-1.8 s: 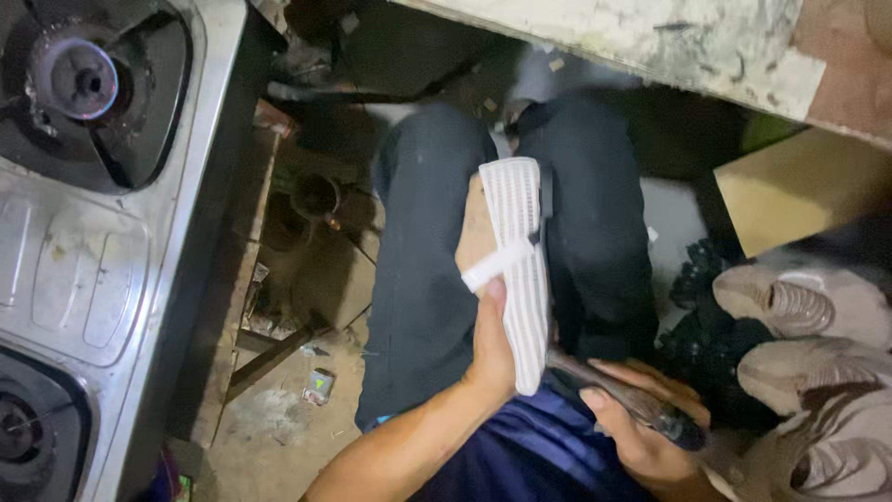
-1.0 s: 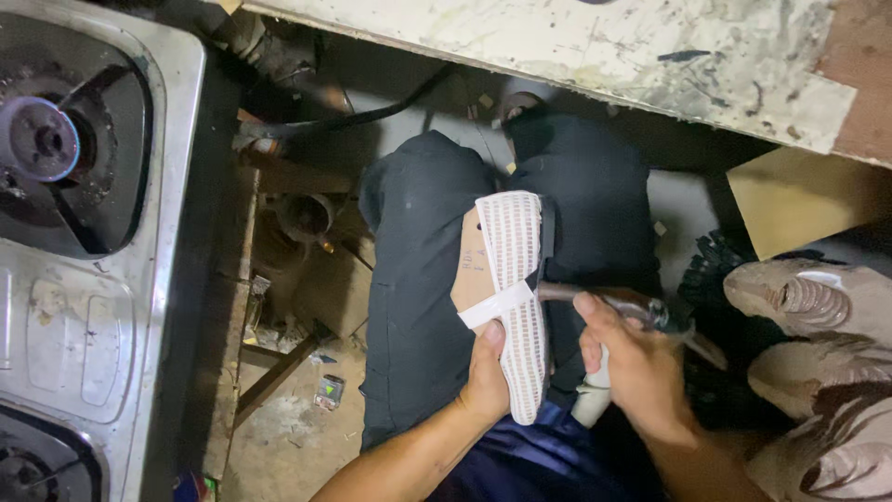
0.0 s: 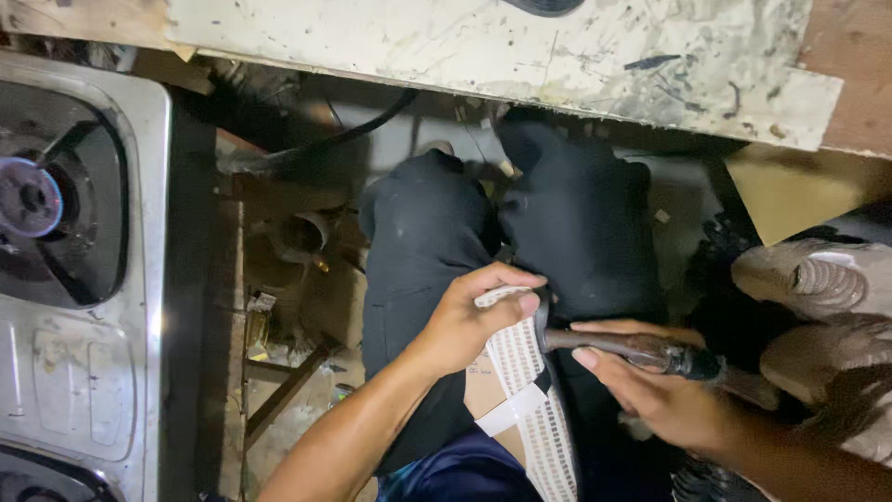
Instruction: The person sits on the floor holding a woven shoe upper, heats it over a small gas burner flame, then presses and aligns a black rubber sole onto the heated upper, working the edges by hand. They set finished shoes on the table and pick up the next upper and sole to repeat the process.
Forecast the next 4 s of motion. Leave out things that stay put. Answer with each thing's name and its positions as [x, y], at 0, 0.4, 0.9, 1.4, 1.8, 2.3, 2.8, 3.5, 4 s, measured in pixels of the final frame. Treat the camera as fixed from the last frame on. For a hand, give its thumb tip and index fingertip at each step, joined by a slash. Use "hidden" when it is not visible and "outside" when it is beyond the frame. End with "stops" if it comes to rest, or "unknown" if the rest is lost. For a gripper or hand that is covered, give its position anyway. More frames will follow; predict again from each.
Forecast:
white woven shoe with black sole on a last: [521, 393] [509, 385] [506, 371] [502, 376] [484, 358] [515, 474] [549, 459] [511, 322] [513, 318]
cobbler's hammer with white wrapped handle: [666, 371] [667, 349] [678, 347] [671, 331] [674, 357] [712, 463] [648, 460] [703, 448] [681, 417]
left hand: [527, 304]/[538, 291] [508, 270]/[519, 271] [531, 285]/[526, 292] [520, 292]/[519, 294] [498, 334]/[488, 322] [536, 462]/[522, 445] [564, 439]/[545, 427] [497, 346]/[530, 330] [498, 341]/[526, 327]
right hand: [585, 361]/[575, 337] [612, 326]/[583, 313] [613, 352]/[603, 345] [605, 324]/[596, 331] [610, 355]/[580, 320] [625, 451]/[605, 409] [576, 464]/[605, 364] [637, 436]/[623, 382] [607, 414]/[600, 398]

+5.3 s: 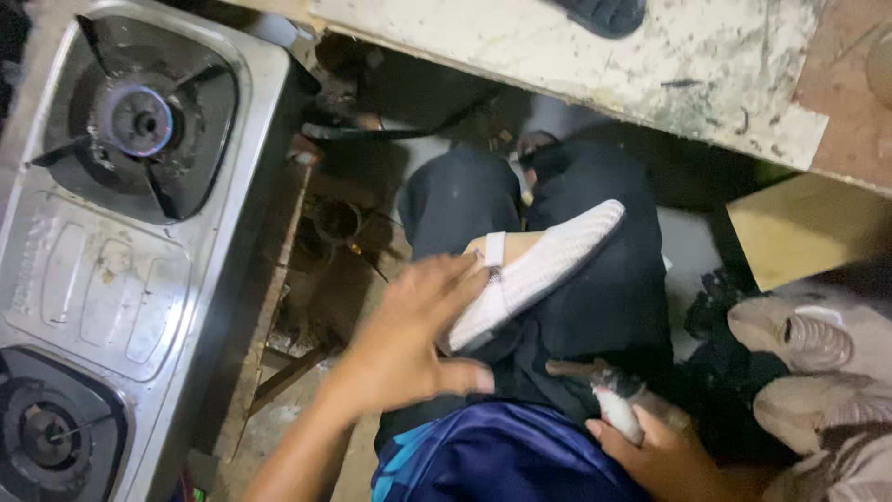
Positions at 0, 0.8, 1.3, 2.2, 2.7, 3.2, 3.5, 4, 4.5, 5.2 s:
white woven shoe with black sole on a last: [527, 275] [533, 222] [533, 227] [540, 218] [543, 222] [539, 220] [538, 224] [530, 208] stops
cobbler's hammer with white wrapped handle: [619, 399] [583, 274] [580, 277] [637, 266] [605, 278] [600, 272] [597, 278] [613, 267] [606, 273] [581, 279]
left hand: [479, 365]/[466, 259] [466, 238]/[473, 211] [461, 233]/[470, 209] [461, 217]/[469, 199] [456, 221]/[464, 201] [449, 218]/[460, 199] [462, 252]/[457, 191] [457, 213]/[445, 183] [450, 194]/[448, 189] [448, 194]/[445, 187]
right hand: [592, 431]/[603, 410] [583, 308]/[600, 288] [556, 317]/[572, 285] [611, 310]/[622, 315] [586, 320]/[600, 318] [562, 288]/[571, 268] [559, 292]/[570, 285] [569, 286]/[582, 278] [563, 292]/[579, 267] [551, 294]/[577, 259]

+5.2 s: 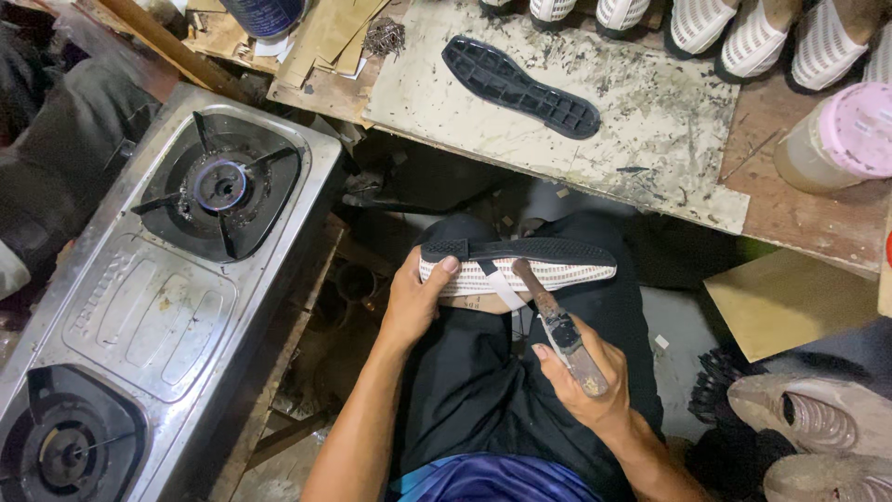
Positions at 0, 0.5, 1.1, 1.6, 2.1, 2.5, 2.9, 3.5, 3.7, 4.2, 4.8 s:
white woven shoe with black sole on a last: [517, 272] [522, 280] [526, 280] [523, 279] [515, 275] [513, 276] [513, 275] [512, 276] [513, 280] [577, 404] [565, 414]
cobbler's hammer with white wrapped handle: [564, 335] [577, 340] [626, 398] [557, 364] [508, 386] [506, 384] [508, 386] [618, 405] [602, 403] [614, 358] [614, 358]
left hand: [453, 259]/[451, 256] [467, 308]/[446, 259] [473, 313]/[453, 267] [468, 303]/[450, 261] [452, 265]/[450, 262] [448, 263]/[447, 261] [451, 265]/[447, 261] [449, 268]/[447, 262] [448, 273]/[447, 263] [477, 359]/[491, 359] [532, 498]/[533, 360]
right hand: [539, 348]/[560, 317] [549, 370]/[563, 350] [567, 422]/[571, 375] [534, 385]/[547, 368] [513, 405]/[523, 361] [510, 405]/[518, 361] [513, 407]/[521, 364] [620, 448]/[631, 409] [619, 450]/[632, 414] [636, 431]/[676, 369] [612, 397]/[608, 367]

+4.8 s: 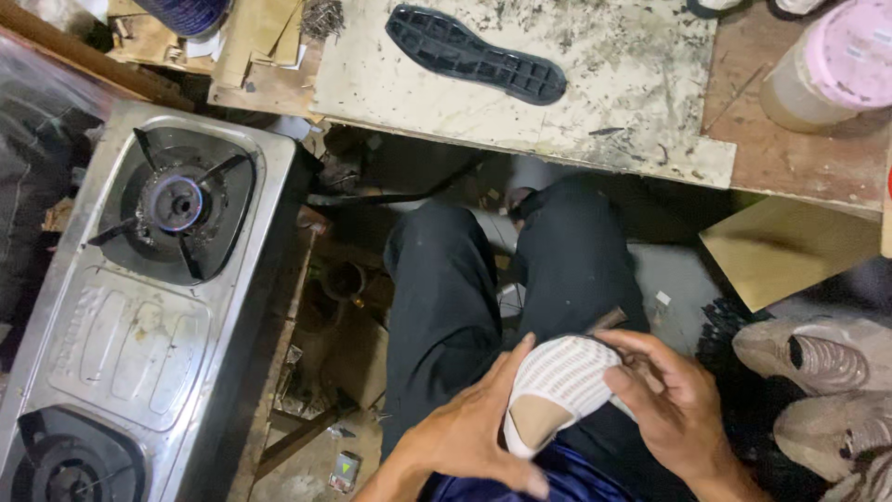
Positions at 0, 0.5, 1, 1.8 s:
white woven shoe with black sole on a last: [560, 390] [474, 355] [479, 351] [463, 341]
cobbler's hammer with white wrapped handle: [608, 326] [604, 382] [701, 144] [683, 101]
left hand: [531, 481]/[523, 338] [434, 348]/[487, 317] [439, 342]/[502, 303] [416, 318]/[488, 297]
right hand: [607, 367]/[603, 335] [608, 419]/[610, 358] [702, 185]/[733, 133] [586, 216]/[588, 200]

